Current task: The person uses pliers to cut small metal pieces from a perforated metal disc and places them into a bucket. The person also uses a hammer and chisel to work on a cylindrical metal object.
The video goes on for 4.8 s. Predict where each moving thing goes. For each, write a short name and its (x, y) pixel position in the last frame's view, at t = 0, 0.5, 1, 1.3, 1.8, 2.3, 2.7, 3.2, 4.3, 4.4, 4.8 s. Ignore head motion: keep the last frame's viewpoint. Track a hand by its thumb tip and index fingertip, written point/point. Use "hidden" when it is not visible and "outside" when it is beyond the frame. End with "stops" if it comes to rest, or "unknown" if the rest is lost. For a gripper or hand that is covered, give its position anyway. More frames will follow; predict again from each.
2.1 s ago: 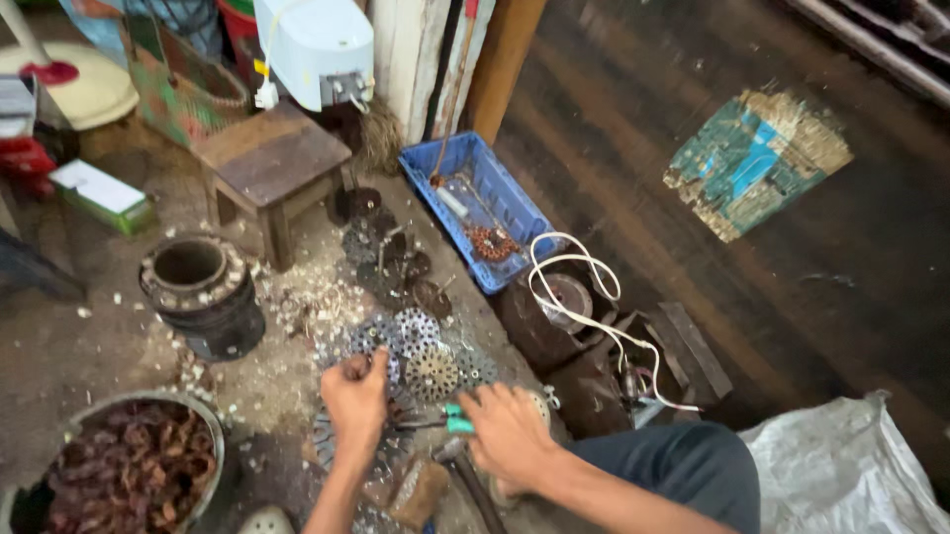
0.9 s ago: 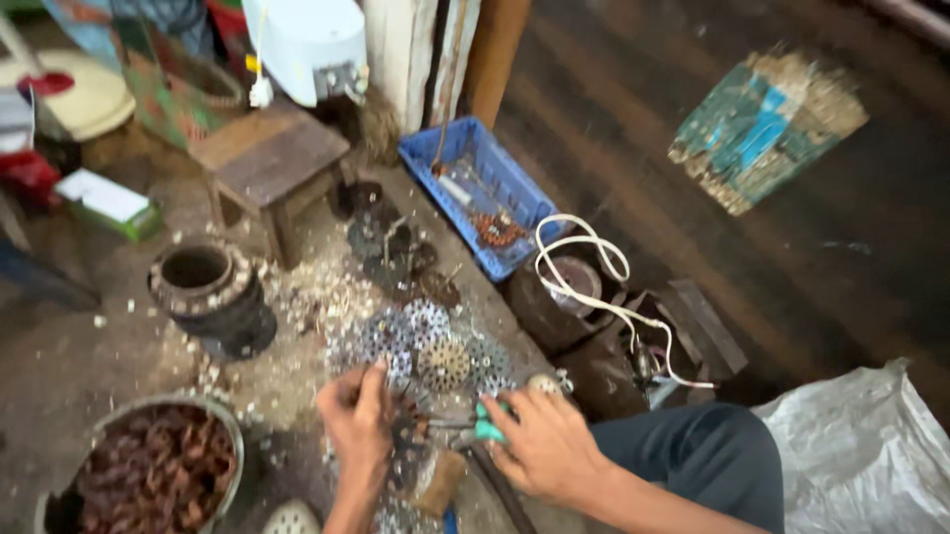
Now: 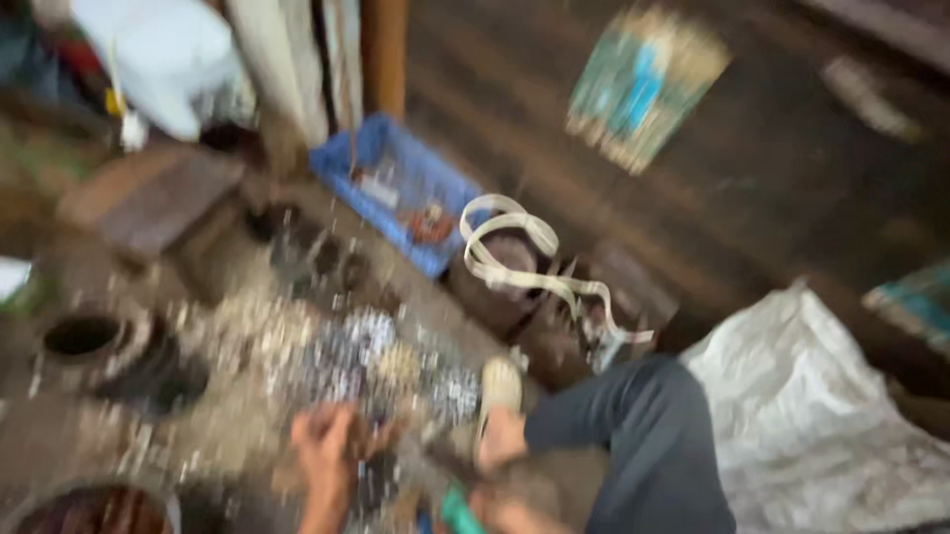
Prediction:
green-handled pliers: (453, 504) (453, 492) (443, 492) (472, 494) (447, 503) (425, 511) outside outside outside outside outside
slotted metal stator disc with shaft: (356, 482) (318, 529) outside outside outside outside outside outside outside outside (297, 519)
left hand: (349, 412)/(347, 431) (382, 449)/(381, 427) (215, 461)/(230, 478) outside (136, 529)/(150, 533) outside (227, 492)/(226, 520) (294, 470)/(284, 504) (335, 462)/(316, 503) (340, 456)/(319, 496) (380, 459)/(355, 492)
right hand: (502, 443)/(479, 452) (463, 502)/(452, 518) (456, 517)/(439, 502) (489, 520)/(473, 511) unknown

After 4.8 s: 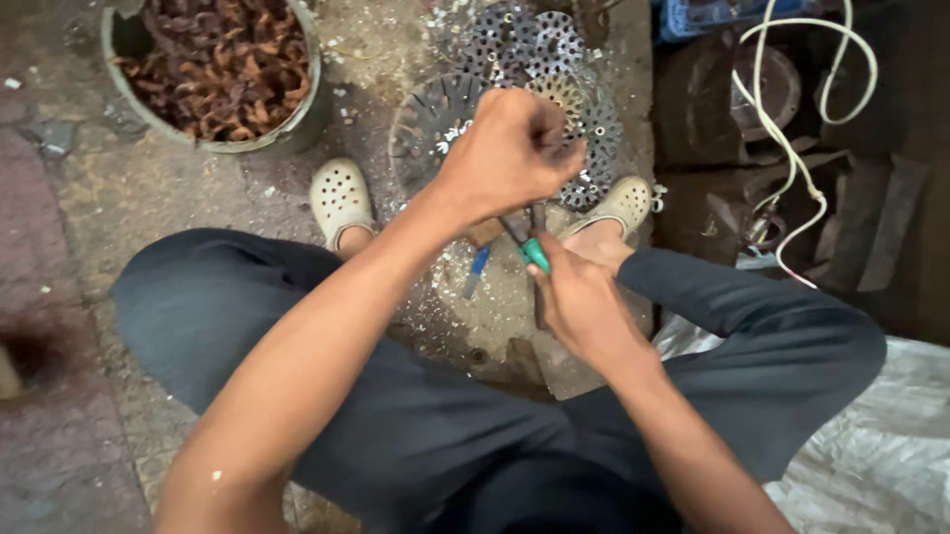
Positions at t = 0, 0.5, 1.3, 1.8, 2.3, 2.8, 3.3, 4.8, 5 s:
green-handled pliers: (530, 248) (520, 299) (535, 290) (539, 317) (537, 289) (532, 301) (809, 322) outside (553, 26)
slotted metal stator disc with shaft: (453, 136) (449, 179) (468, 180) (499, 173) (495, 143) (523, 146) (554, 183) (466, 197) (485, 180)
left hand: (576, 148)/(526, 159) (566, 135)/(509, 144) (591, 174)/(548, 180) (582, 153)/(560, 177) (592, 127)/(559, 158) (601, 147)/(558, 175) (508, 128)/(459, 173) (552, 196)/(536, 194) (521, 107)/(529, 124)
right hand: (539, 270)/(543, 236) (538, 305)/(512, 298) (527, 305)/(532, 312) (538, 312)/(520, 327) (531, 295)/(531, 314) (540, 308)/(512, 321) (836, 374)/(828, 430) outside (551, 50)/(538, 51)

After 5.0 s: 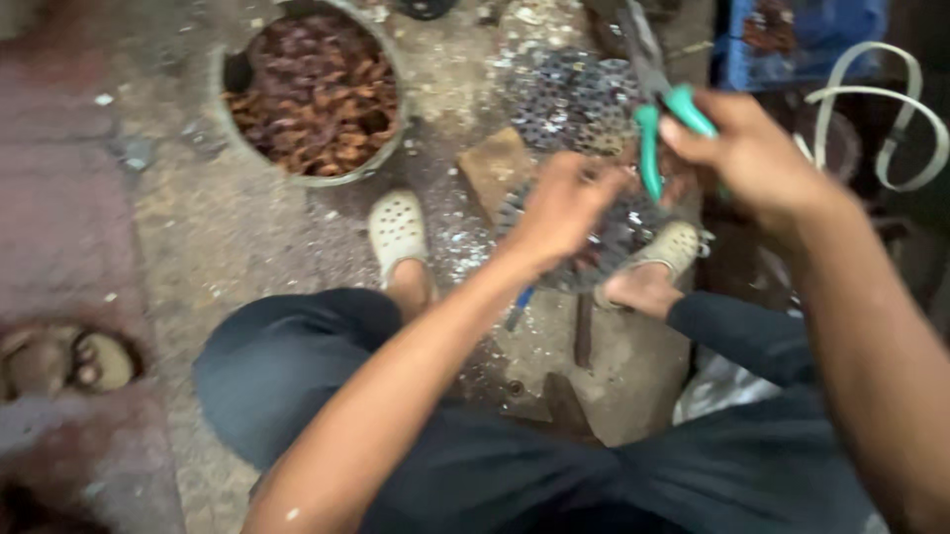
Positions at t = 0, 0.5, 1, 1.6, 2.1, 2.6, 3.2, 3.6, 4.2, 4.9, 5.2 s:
green-handled pliers: (661, 104) (669, 324) (678, 331) (666, 311) (628, 369) (628, 387) (633, 357) (666, 278) (742, 232) (560, 131) (352, 57)
slotted metal stator disc with shaft: (572, 237) (591, 220) (597, 218) (587, 204) (639, 211) (643, 232) (597, 244) (573, 216) (584, 200) (540, 292) (554, 284)
copper winding piece: hidden hidden hidden hidden hidden hidden hidden hidden (649, 230) (495, 84) hidden
left hand: (620, 175)/(617, 186) (671, 169)/(647, 179) (684, 185)/(660, 186) (672, 187)/(655, 191) (672, 205)/(661, 218) (701, 249)/(683, 261) (699, 231)/(668, 230) (669, 166)/(637, 171) (634, 116)/(638, 133) (646, 326)/(624, 316) (650, 347)/(635, 331)
right hand: (659, 128)/(638, 123) (668, 351)/(650, 346) (674, 356)/(661, 319) (669, 334)/(675, 309) (647, 390)/(597, 377) (670, 389)/(599, 384) (644, 418)/(614, 340) (668, 319)/(673, 261) (803, 233)/(720, 214) (591, 168)/(563, 132) (408, 59)/outside

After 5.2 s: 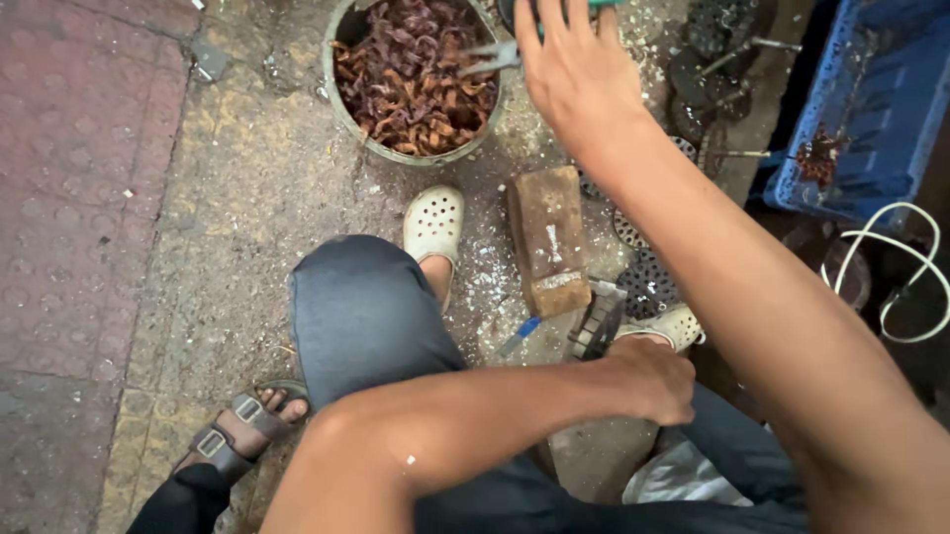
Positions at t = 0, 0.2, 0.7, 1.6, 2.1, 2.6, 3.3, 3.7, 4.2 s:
green-handled pliers: (512, 52) (513, 33) (863, 329) (701, 423) (695, 427) (667, 399) (757, 465) (869, 412) hidden
slotted metal stator disc with shaft: (600, 323) (600, 327) (656, 306) (708, 294) (719, 301) (739, 300) (733, 306) (636, 270) (635, 310)
copper winding piece: hidden hidden hidden hidden hidden hidden (758, 378) (866, 307) hidden
left hand: (683, 414)/(666, 393) (686, 412)/(667, 390) (749, 303)/(733, 291) (808, 273)/(744, 285) (809, 275)/(752, 303) (848, 313)/(770, 324) (804, 261)/(752, 288) (734, 329)/(714, 309) (739, 380)/(727, 352)
right hand: (562, 72)/outside (561, 68)/outside (826, 341)/(825, 304) (699, 447)/(697, 395) (704, 441)/(662, 414) (672, 411)/(675, 378) (765, 493)/(724, 443) (833, 426)/(807, 381) unknown

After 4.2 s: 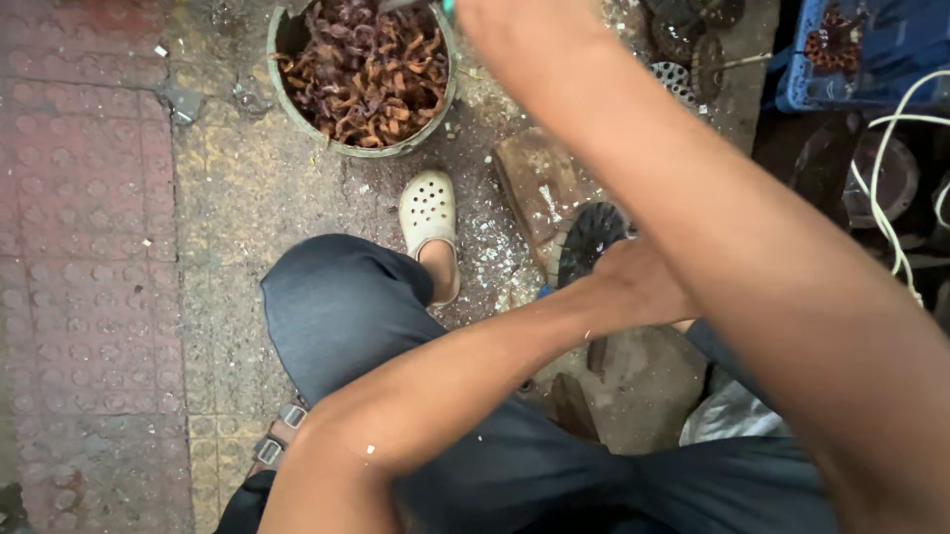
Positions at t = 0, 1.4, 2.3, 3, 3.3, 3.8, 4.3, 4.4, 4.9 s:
green-handled pliers: hidden (673, 342) (671, 334) (733, 273) (743, 322) (706, 276) (744, 312) (767, 279) (517, 45)
slotted metal stator disc with shaft: (597, 249) (639, 209) (649, 195) (645, 162) (712, 188) (623, 188) (558, 193) (540, 186) (591, 274)
copper winding piece: hidden hidden hidden hidden hidden hidden (696, 255) (741, 214) hidden
left hand: (711, 296)/(701, 270) (756, 149)/(695, 200) (775, 150)/(723, 168) (777, 119)/(711, 159) (797, 179)/(717, 215) (714, 131)/(676, 156) (647, 116)/(625, 142) (648, 183)/(619, 179) (690, 320)/(675, 298)

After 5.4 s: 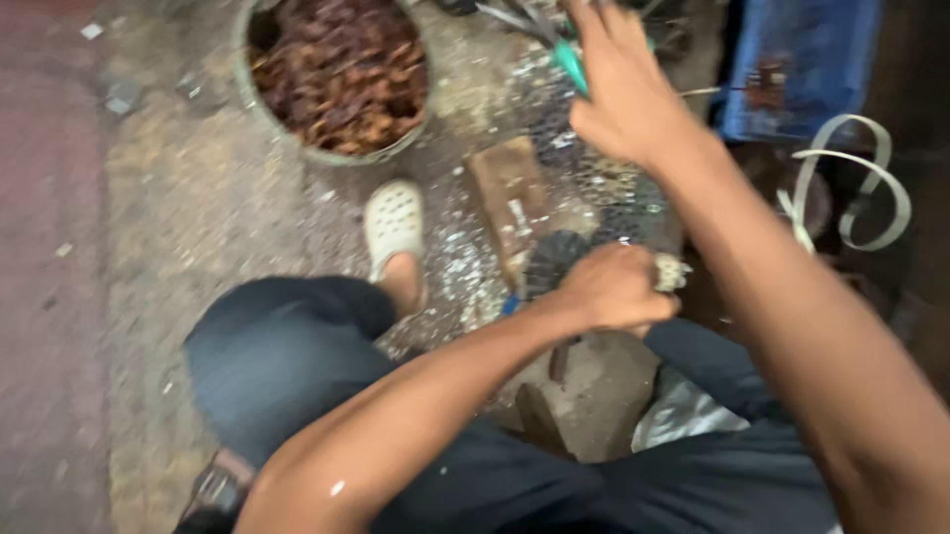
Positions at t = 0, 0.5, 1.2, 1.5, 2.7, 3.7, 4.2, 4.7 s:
green-handled pliers: (558, 47) (708, 366) (684, 353) (681, 343) (635, 379) (573, 79) outside (657, 349)
slotted metal stator disc with shaft: (561, 267) (595, 237) (599, 245) (618, 249) (620, 289) (533, 259) (524, 257) (583, 224)
copper winding piece: hidden hidden hidden hidden (585, 326) outside hidden hidden
left hand: (668, 306)/(642, 305) (639, 210)/(637, 211) (654, 237)/(629, 239) (677, 246)/(661, 247) (715, 230)/(672, 258) (642, 296)/(615, 271) (631, 289)/(604, 271) (498, 103)/(480, 175)
right hand: (587, 90)/(572, 1) (714, 404)/(681, 343) (685, 391)/(671, 361) (675, 366)/(671, 343) (653, 427)/(651, 353) (620, 139)/(591, 84) (563, 59)/outside (648, 351)/(636, 343)

